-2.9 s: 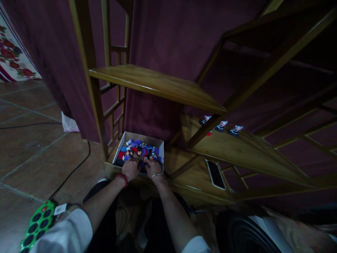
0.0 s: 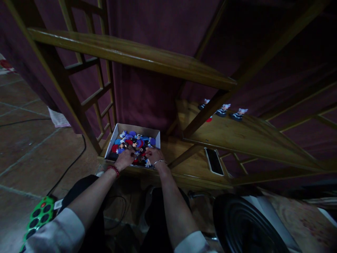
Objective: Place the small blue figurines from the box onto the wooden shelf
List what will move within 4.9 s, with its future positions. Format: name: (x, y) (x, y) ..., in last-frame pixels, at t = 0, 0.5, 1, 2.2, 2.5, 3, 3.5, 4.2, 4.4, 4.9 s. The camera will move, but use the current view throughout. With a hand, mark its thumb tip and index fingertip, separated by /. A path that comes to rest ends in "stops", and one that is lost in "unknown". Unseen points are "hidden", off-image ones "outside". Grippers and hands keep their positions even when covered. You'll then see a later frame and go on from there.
left hand: (135, 155)/(136, 156) (137, 155)/(137, 155) (137, 155)/(139, 151) (138, 155)/(140, 150) (138, 155)/(141, 151) (138, 155)/(140, 152) (138, 155)/(141, 151) (139, 153)/(141, 152) (139, 151)/(141, 152) (139, 147)/(141, 147)

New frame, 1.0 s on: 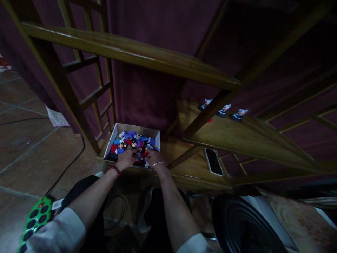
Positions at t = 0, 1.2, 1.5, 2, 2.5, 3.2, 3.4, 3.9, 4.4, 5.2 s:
small white-headed figurine: hidden hidden hidden hidden hidden hidden (142, 149) (140, 146) (140, 145) (139, 143)
left hand: (136, 155)/(139, 151) (137, 155)/(140, 150) (138, 156)/(140, 151) (137, 155)/(140, 152) (137, 155)/(140, 151) (139, 154)/(141, 152) (138, 151)/(140, 152) (138, 147)/(140, 147) (138, 145)/(138, 145) (136, 142)/(136, 142)

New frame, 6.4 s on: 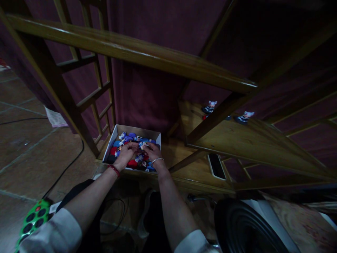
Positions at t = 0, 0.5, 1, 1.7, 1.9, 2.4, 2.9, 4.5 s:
left hand: (139, 147)/(139, 145) (138, 150)/(140, 148) (133, 151)/(137, 149) (121, 146)/(121, 144) stops

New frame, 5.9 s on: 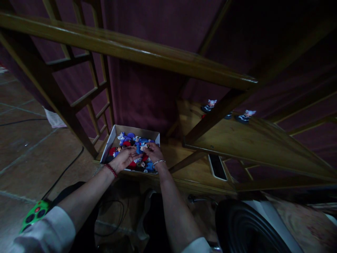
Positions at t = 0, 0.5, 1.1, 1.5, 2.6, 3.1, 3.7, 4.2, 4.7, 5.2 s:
left hand: (137, 150)/(135, 149) (136, 150)/(134, 148) (137, 149)/(134, 147) (137, 148)/(135, 147) (138, 148)/(137, 139) (140, 149)/(139, 141) (141, 152)/(140, 144) (139, 151)/(138, 143) (136, 151)/(135, 143) (133, 150)/(133, 145)
right hand: (144, 148)/(145, 145) (143, 148)/(145, 144) (143, 146)/(146, 144) (144, 146)/(146, 143) (143, 145)/(146, 142) (143, 146)/(145, 144) (143, 146)/(145, 146) (141, 147)/(144, 146) (139, 148)/(142, 146) (136, 149)/(138, 146)

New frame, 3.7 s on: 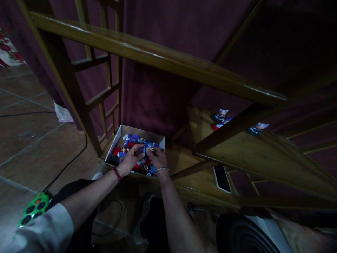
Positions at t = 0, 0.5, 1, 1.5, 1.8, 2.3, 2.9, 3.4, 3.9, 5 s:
small white-headed figurine: (150, 150) (148, 149) (145, 149) (143, 149) (140, 150) (139, 147) stops
small light-blue figurine piece: (144, 150) (143, 149) (140, 150) (138, 151) stops
left hand: (146, 155)/(145, 147) (145, 154)/(144, 146) (142, 153)/(141, 146) (139, 152)/(138, 148) (136, 152)/(136, 148) (133, 149)/(134, 143) (133, 148)/(134, 144) (134, 148)/(134, 145) (134, 149)/(132, 149) (134, 149)/(133, 149)
right hand: (148, 149)/(150, 149) (147, 150)/(149, 149) (145, 151)/(147, 149) (142, 152)/(143, 149) (139, 152)/(140, 149) (138, 150)/(141, 146) stops

